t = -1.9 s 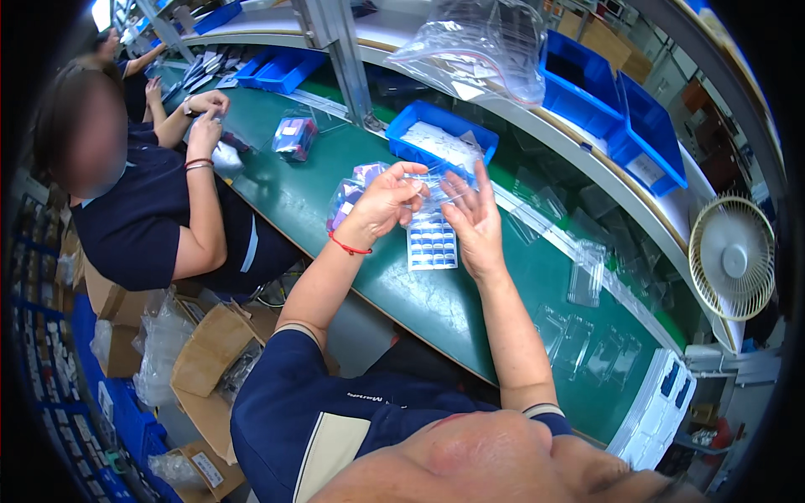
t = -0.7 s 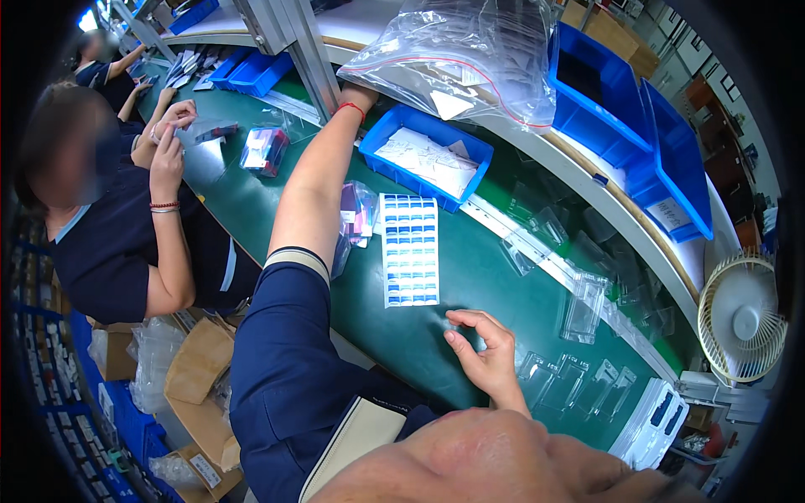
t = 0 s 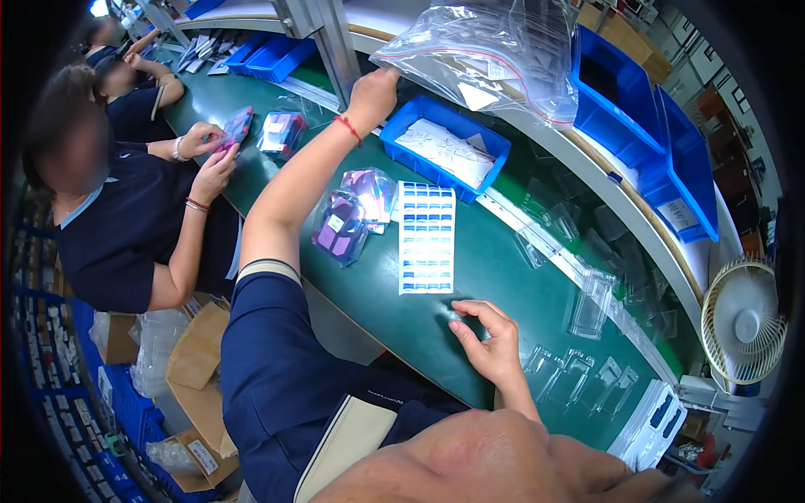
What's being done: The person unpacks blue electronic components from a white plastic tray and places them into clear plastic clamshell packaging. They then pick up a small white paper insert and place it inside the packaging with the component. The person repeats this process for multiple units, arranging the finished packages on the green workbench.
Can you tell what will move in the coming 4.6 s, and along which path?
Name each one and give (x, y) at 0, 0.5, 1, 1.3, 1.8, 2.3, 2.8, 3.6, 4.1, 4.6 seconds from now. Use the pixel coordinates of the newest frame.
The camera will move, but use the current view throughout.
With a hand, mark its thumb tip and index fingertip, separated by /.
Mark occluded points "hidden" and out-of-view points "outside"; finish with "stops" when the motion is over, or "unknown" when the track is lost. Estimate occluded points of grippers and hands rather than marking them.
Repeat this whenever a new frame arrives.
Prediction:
clear plastic clamshell: hidden (310, 129) (253, 104) (243, 100) (256, 98) (245, 104) (240, 107) (257, 115) (274, 106) (320, 83)
left hand: (390, 82)/(395, 77) (299, 163)/(303, 160) (251, 140)/(253, 137) (232, 97)/(239, 91) (252, 95)/(257, 90) (239, 100)/(248, 96) (233, 107)/(243, 102) (243, 130)/(248, 132) (266, 121)/(270, 120) (312, 82)/(298, 78)
right hand: (454, 323)/(459, 306) (344, 209)/(352, 164) (250, 126)/(265, 96) (239, 114)/(244, 92) (256, 118)/(261, 96) (247, 121)/(249, 100) (246, 131)/(248, 103) (272, 109)/(284, 97) (272, 141)/(285, 101) (355, 220)/(358, 168)

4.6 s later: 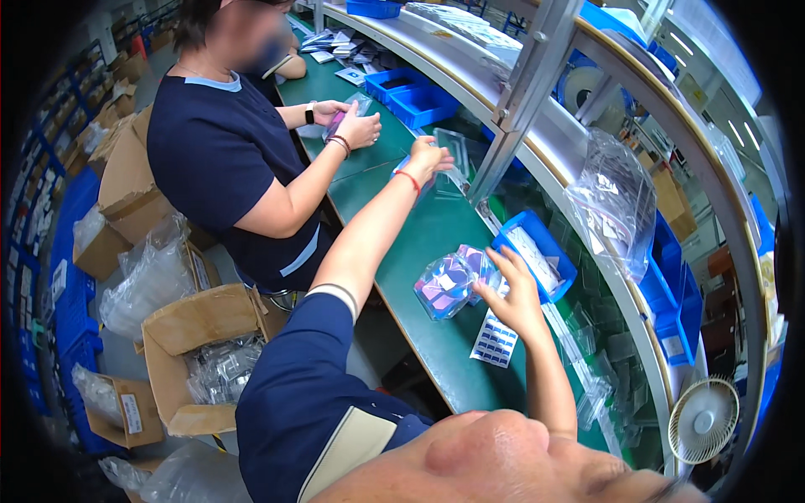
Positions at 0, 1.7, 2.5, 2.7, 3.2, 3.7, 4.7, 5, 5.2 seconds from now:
clear plastic clamshell: hidden (539, 448) (535, 421) stops
clear plastic clamshell: hidden (560, 460) (547, 446) stops
clear plastic clamshell: hidden (582, 363) (582, 363) (577, 351) (590, 420) (580, 432) (600, 481) stops
left hand: (447, 150)/(433, 137) (504, 478)/(536, 466) (559, 368)/(573, 339) (555, 356)/(567, 327) (553, 431)/(573, 406) (561, 419)/(558, 422) (491, 403)/(501, 390) stops
right hand: (475, 288)/(491, 250) (565, 481)/(589, 478) (543, 455)/(571, 445) (543, 427)/(565, 413) (579, 413)/(605, 403) (547, 435)/(591, 416) outside outside (624, 492)/(621, 502)

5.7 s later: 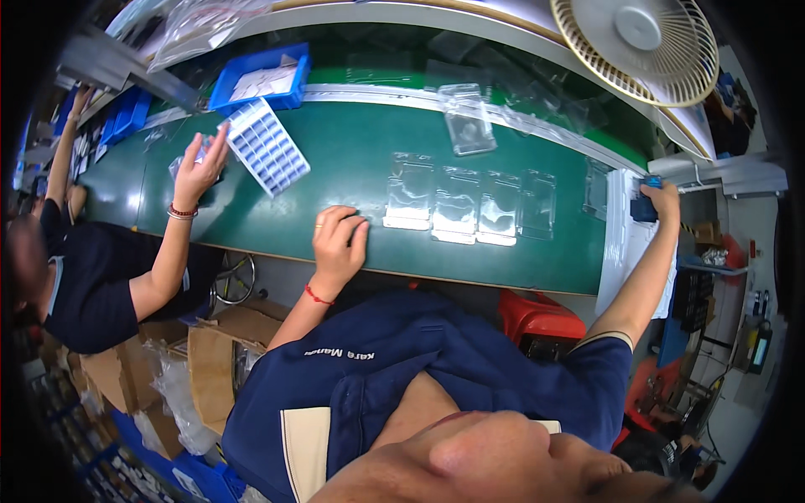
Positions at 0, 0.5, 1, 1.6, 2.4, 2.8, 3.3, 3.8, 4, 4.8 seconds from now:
clear plastic clamshell: (410, 192) (410, 192) (410, 192) (410, 192) (410, 192) (410, 192) (410, 192) (410, 192) (410, 192) (355, 181)
clear plastic clamshell: (455, 205) (455, 205) (455, 205) (455, 205) (455, 205) (455, 205) (455, 205) (455, 205) (455, 205) (406, 180)
blue electronic component: (643, 209) (420, 199) (412, 187) (395, 179) (351, 182) stops
blue electronic component: (650, 189) (427, 175) (479, 199) (422, 190) (379, 184) (379, 184) (379, 184) (391, 182) (395, 182) (408, 181)
white triangular paper insert: hidden hidden hidden hidden hidden (266, 74) (347, 144) (330, 158) (327, 159) hidden
white triangular paper insert: hidden hidden hidden hidden hidden (274, 74) (366, 152) (356, 164) (352, 169) (415, 179)
left hand: (364, 223)/(360, 219) (401, 232)/(398, 227) (432, 239)/(433, 200) (421, 234)/(427, 199) (292, 61)/(293, 57) (263, 76)/(266, 70) (348, 150)/(350, 144) (328, 160)/(326, 154) (324, 159)/(323, 153) (409, 167)/(397, 131)
right hand: (644, 187)/(650, 184) (424, 176)/(439, 166) (475, 181)/(500, 159) (425, 219)/(445, 191) (392, 210)/(413, 175) (396, 202)/(410, 173) (376, 158)/(375, 146) (378, 163)/(378, 155) (371, 175)/(367, 163) (436, 167)/(441, 161)

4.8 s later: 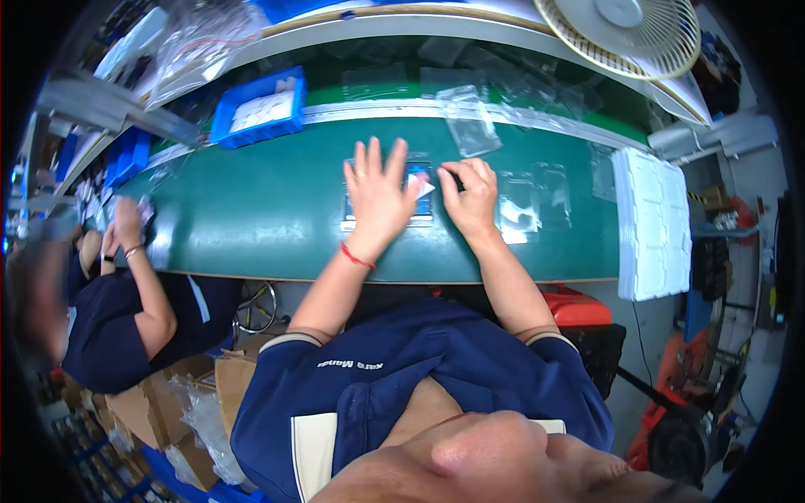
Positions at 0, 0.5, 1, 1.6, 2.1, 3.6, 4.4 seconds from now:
clear plastic clamshell: (365, 199) (232, 214) (210, 225) stops
clear plastic clamshell: (415, 191) (302, 192) (229, 198) stops
clear plastic clamshell: (469, 121) (469, 121) (469, 121) (469, 121) (469, 121) (423, 183) (369, 216)
blue electronic component: (365, 199) (232, 214) (210, 222) stops
blue electronic component: (418, 191) (305, 192) (230, 197) stops
white triangular paper insert: (424, 189) (309, 188) (229, 194) stops
white plastic tray: (653, 224) (660, 224) (696, 232) (590, 369) (587, 363) (599, 360) (599, 360)
left hand: (416, 178)/(399, 144) (271, 185)/(262, 162) (355, 159)/(351, 129) (407, 179)/(410, 157) (407, 183)/(408, 164) (405, 169)/(405, 169) (346, 196)/(347, 200)
right hand: (443, 173)/(447, 167) (632, 235)/(644, 232) (673, 247)/(680, 249) (580, 325)/(584, 337) (582, 325)/(579, 333) (420, 186)/(434, 165) (383, 206)/(412, 157)

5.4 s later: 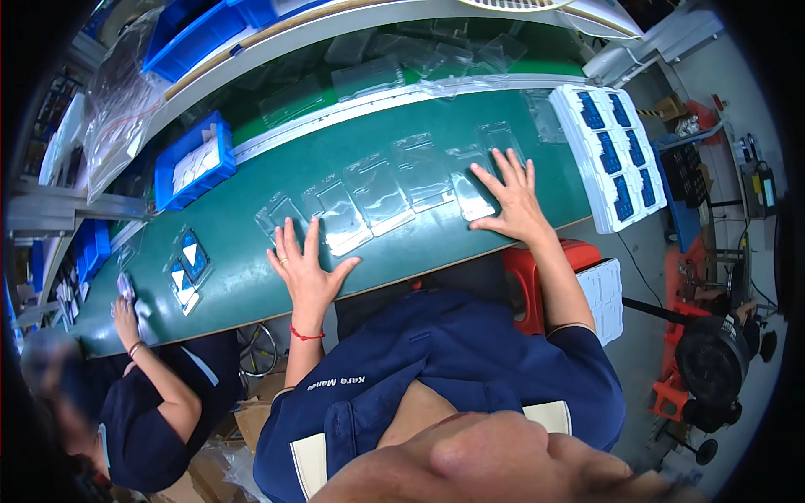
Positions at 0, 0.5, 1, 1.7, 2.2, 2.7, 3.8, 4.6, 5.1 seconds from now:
clear plastic clamshell: (472, 182) (463, 157) stops
blue electronic component: (646, 189) (646, 189) (643, 186) (619, 183) hidden hidden hidden hidden hidden
left hand: (357, 260)/(315, 220) (320, 236)/(293, 213) (310, 232)/(295, 219) (303, 237)/(294, 228) (309, 253)/(303, 248) (329, 243)/(320, 242) (318, 247)/(314, 245) (327, 238)/(321, 241) (327, 235)/(323, 239)
right hand: (470, 223)/(472, 168) (623, 155)/(636, 147) (635, 171)/(646, 168) (607, 181)/(622, 178) (616, 126)/(627, 124) (619, 128)/(627, 123) (613, 97)/(626, 97) (583, 88)/(595, 84) (569, 71)/(581, 66)

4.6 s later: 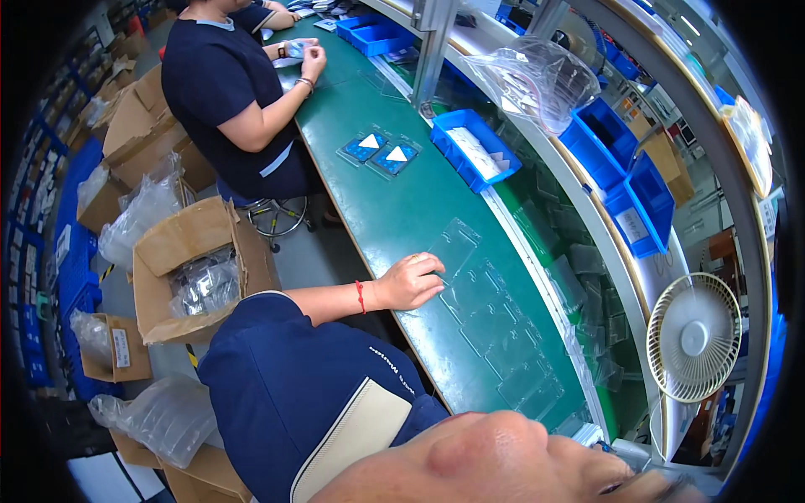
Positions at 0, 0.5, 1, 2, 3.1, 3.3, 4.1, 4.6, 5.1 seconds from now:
blue electronic component: hidden hidden (518, 367) (446, 254) stops
blue electronic component: hidden hidden (520, 370) (408, 255) (477, 288) stops
blue electronic component: hidden hidden (512, 369) (402, 248) (492, 319) (487, 326) (494, 325) stops
blue electronic component: hidden hidden (512, 372) (397, 246) (443, 287) (453, 291) (512, 346) (522, 345) (522, 348)
blue electronic component: hidden hidden (506, 372) (391, 240) (436, 273) (444, 278) (476, 319) (483, 320) (537, 385)
blue electronic component: hidden hidden (495, 370) (386, 243) (425, 272) (430, 273) (459, 302) (464, 300) (474, 322)
left hand: (439, 289)/(436, 285) (445, 289)/(440, 287) (473, 387)/(508, 351) (399, 267)/(416, 255) (436, 299)/(452, 288) (440, 297)/(456, 286) (463, 321)/(475, 307) (470, 319)/(478, 308) (476, 340)/(487, 322)
right hand: (599, 446)/(606, 454) (610, 429)/(618, 436) (534, 348)/(546, 342) (449, 259)/(474, 241) (495, 320)/(499, 320) (493, 326)/(517, 329) (507, 342)/(521, 353) (499, 349)/(517, 342) (542, 384)/(544, 385)

